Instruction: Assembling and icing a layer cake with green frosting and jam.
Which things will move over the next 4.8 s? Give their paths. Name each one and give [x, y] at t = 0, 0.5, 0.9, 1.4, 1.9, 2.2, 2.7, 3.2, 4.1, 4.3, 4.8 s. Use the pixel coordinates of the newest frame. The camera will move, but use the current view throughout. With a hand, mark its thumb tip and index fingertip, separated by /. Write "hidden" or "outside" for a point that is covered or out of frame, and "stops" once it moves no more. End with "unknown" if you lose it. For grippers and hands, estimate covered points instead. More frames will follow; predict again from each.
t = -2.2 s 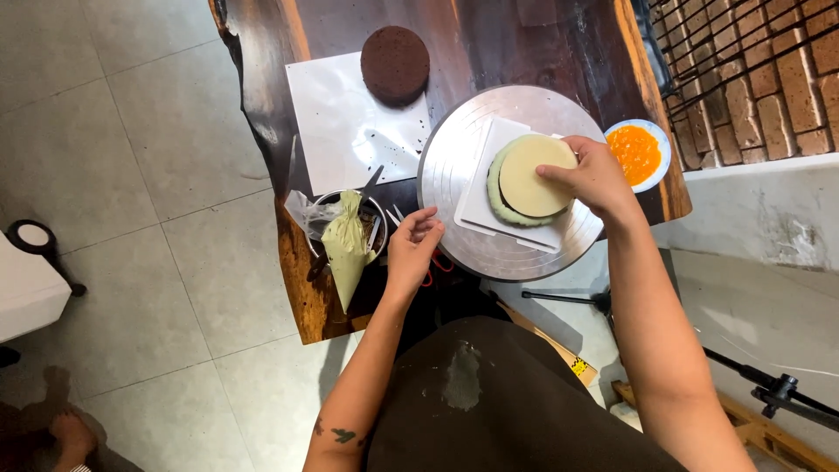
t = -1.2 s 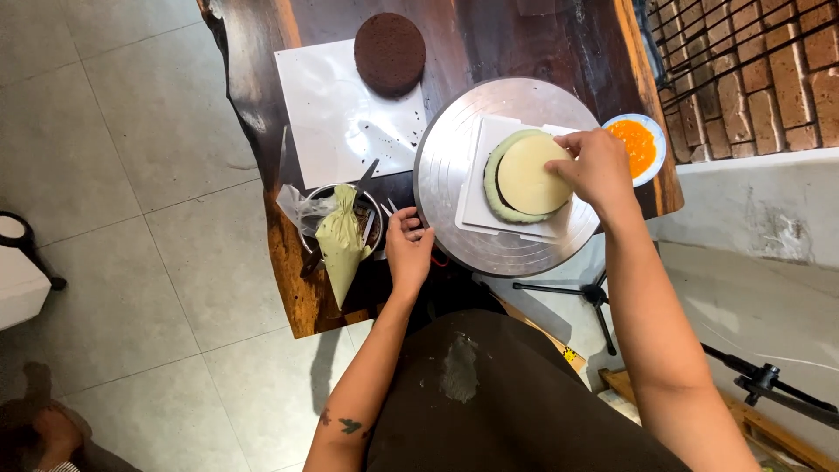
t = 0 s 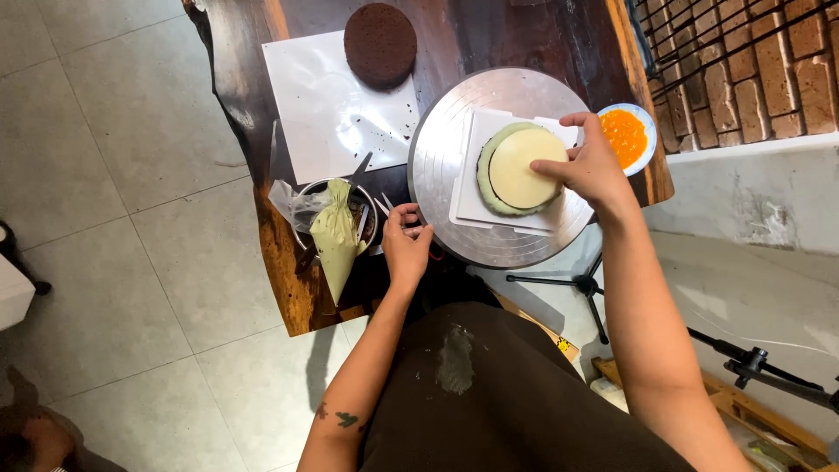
piping bag of green frosting: [334, 233] [334, 233] [334, 233] [334, 233] [334, 233] [334, 233] [334, 233] [345, 225] [337, 248] [332, 253] [349, 280]
left hand: [431, 227]/[414, 207] [430, 227]/[414, 207] [430, 228]/[414, 207] [430, 227]/[413, 207] [432, 224]/[416, 205] [431, 225]/[414, 205] [430, 226]/[412, 205] [363, 248]/[344, 240] [363, 272]/[347, 266] [379, 308]/[351, 284] [405, 298]/[422, 280]
right hand: [534, 167]/[565, 122] [536, 163]/[559, 120] [531, 172]/[558, 138] [600, 166]/[581, 146] [577, 183]/[562, 171] [559, 194]/[568, 156] [543, 195]/[547, 156] [523, 199]/[525, 165] [355, 312]/[337, 271] [342, 316]/[340, 275] [395, 331]/[371, 281]

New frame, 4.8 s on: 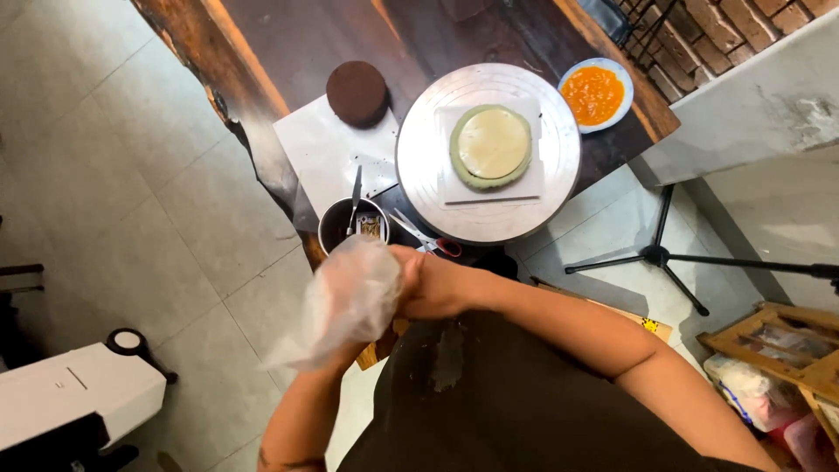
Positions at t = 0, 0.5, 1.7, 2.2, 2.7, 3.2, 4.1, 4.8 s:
piping bag of green frosting: [364, 288] [472, 271] [634, 150] [633, 149] [634, 145] [632, 140] [634, 134] [634, 133]
left hand: [403, 285]/[409, 262] [532, 236]/[506, 144] [476, 251]/[474, 253] [433, 232]/[421, 223] [444, 242]/[438, 234] [441, 243]/[444, 240] [423, 234]/[421, 227] [417, 233]/[411, 222]
right hand: [391, 309]/[364, 271] [464, 249]/[447, 248] [712, 98]/[673, 132] [718, 96]/[677, 131] [723, 88]/[682, 125] [719, 82]/[678, 120] [719, 71]/[681, 113] [722, 67]/[684, 111]

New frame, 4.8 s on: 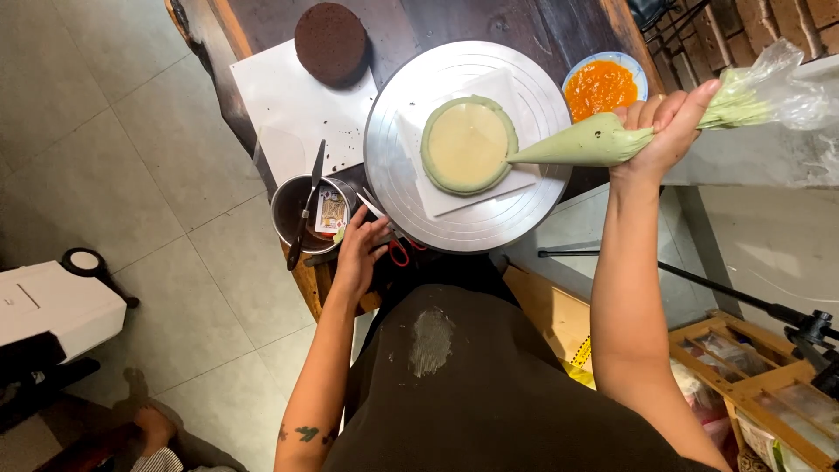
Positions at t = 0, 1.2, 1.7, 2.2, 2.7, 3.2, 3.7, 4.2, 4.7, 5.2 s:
piping bag of green frosting: [619, 139] [621, 133] [539, 95] [563, 118] [581, 130] [599, 122] [400, 123] [289, 153] [293, 183] [293, 183]
offset spatula with dark handle: [308, 205] [308, 205] [308, 205] [308, 205] [308, 205] [308, 205] [320, 200] [245, 254] [472, 167] [484, 139]
round metal cake turntable: [468, 146] [461, 145] [450, 148] stops
white square cake board: [467, 147] [463, 148] [450, 152] stops
green frosted cake: [468, 146] [463, 148] [451, 150] stops
left hand: [366, 225]/[367, 206] [392, 232]/[401, 223] [386, 230]/[390, 216] [387, 234]/[391, 219] [386, 234]/[391, 220] [384, 239]/[386, 224] [307, 239]/[295, 238] [266, 300]/[274, 292] [408, 270]/[400, 253] [433, 246]/[430, 231]
right hand: [723, 90]/[670, 132] [741, 82]/[681, 124] [635, 41]/[586, 80] [641, 58]/[598, 103] [659, 67]/[618, 115] [702, 60]/[653, 98] [373, 103]/[367, 133] [266, 183]/[286, 153] [435, 226]/[431, 213] [501, 182]/[499, 167]

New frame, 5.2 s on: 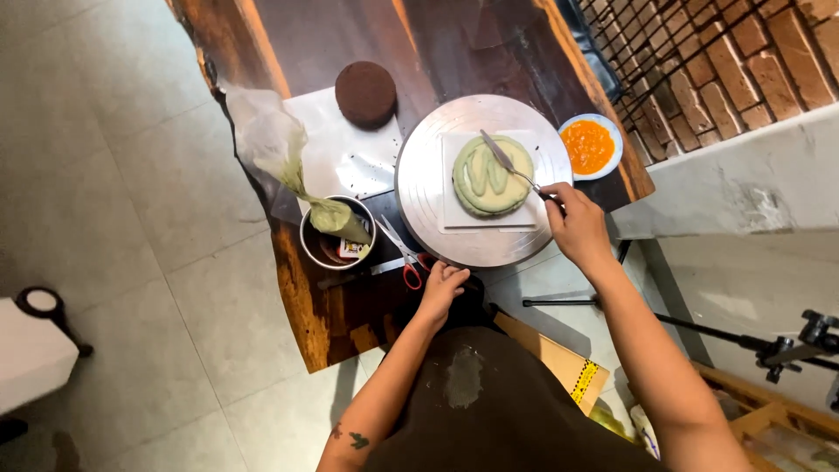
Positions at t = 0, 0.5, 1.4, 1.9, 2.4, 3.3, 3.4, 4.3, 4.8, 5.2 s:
offset spatula with dark handle: [522, 174] [515, 191] [521, 193] [536, 160] [520, 200] [529, 192] [541, 165] [540, 164] [487, 190] hidden
left hand: [466, 272]/[459, 261] [434, 248]/[428, 230] [410, 241]/[397, 220] [443, 270]/[446, 256] [410, 251]/[401, 225] [416, 257]/[412, 232] [415, 256]/[411, 233] [416, 253]/[411, 230] [424, 251]/[417, 233] [440, 264]/[445, 246]
right hand: [548, 202]/[546, 190] [546, 210]/[539, 200] [556, 206]/[546, 196] [571, 179]/[563, 168] [560, 210]/[548, 202] [565, 204]/[557, 194] [573, 183]/[566, 173] [574, 186]/[568, 174] [518, 192]/[515, 193] [446, 188]/[451, 193]

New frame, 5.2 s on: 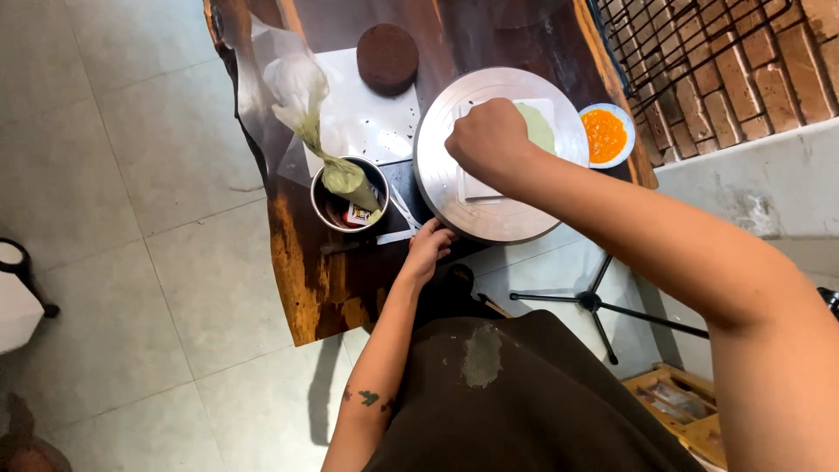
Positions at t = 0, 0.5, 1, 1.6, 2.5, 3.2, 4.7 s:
offset spatula with dark handle: hidden hidden hidden hidden hidden [558, 188] [567, 165]
round metal cake turntable: [501, 156] [492, 153] [492, 153] [493, 150] [493, 149] [501, 148] [513, 139]
green frosted cake: [524, 138] [525, 134] [528, 132] [512, 129] [503, 136] [511, 143] [519, 134]
left hand: [449, 236]/[454, 219] [416, 206]/[405, 184] [416, 207]/[398, 177] [416, 214]/[399, 184] [412, 210]/[398, 183] [422, 207]/[415, 187] [428, 219]/[422, 196]
right hand: [476, 148]/[480, 154] [480, 149]/[482, 153] [487, 157]/[489, 160] [493, 161]/[496, 163] [501, 165]/[507, 171] [587, 213]/[586, 198] [585, 194]/[585, 183]

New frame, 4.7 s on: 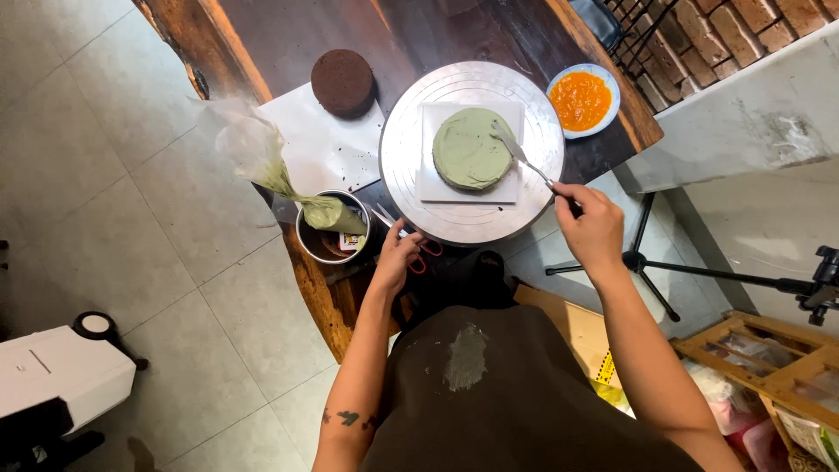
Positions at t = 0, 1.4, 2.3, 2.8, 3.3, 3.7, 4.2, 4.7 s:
offset spatula with dark handle: [535, 169] [495, 195] [519, 266] [509, 284] [514, 299] [535, 273] [555, 78] [519, 75]
green frosted cake: [473, 149] [481, 146] [494, 162] [494, 162] [494, 162] [494, 162] [494, 162] hidden
round chocolate cake layer: [342, 81] [342, 81] [361, 91] [291, 106] [290, 95] stops
round chocolate cake layer: hidden hidden hidden [363, 105] [357, 105] [357, 98] [475, 118] [480, 140]
left hand: [415, 240]/[408, 216] [410, 225]/[401, 204] [360, 91]/[345, 94] [286, 108]/[279, 119] [346, 84]/[317, 76] [357, 85]/[340, 80] [464, 98]/[448, 84] [459, 129]/[441, 121]
right hand: [559, 197]/[558, 184] [529, 225]/[525, 213] [555, 296]/[549, 274] [552, 310]/[544, 289] [554, 321]/[546, 300] [547, 302]/[540, 271] [536, 128]/[529, 114] [516, 131]/[523, 115]

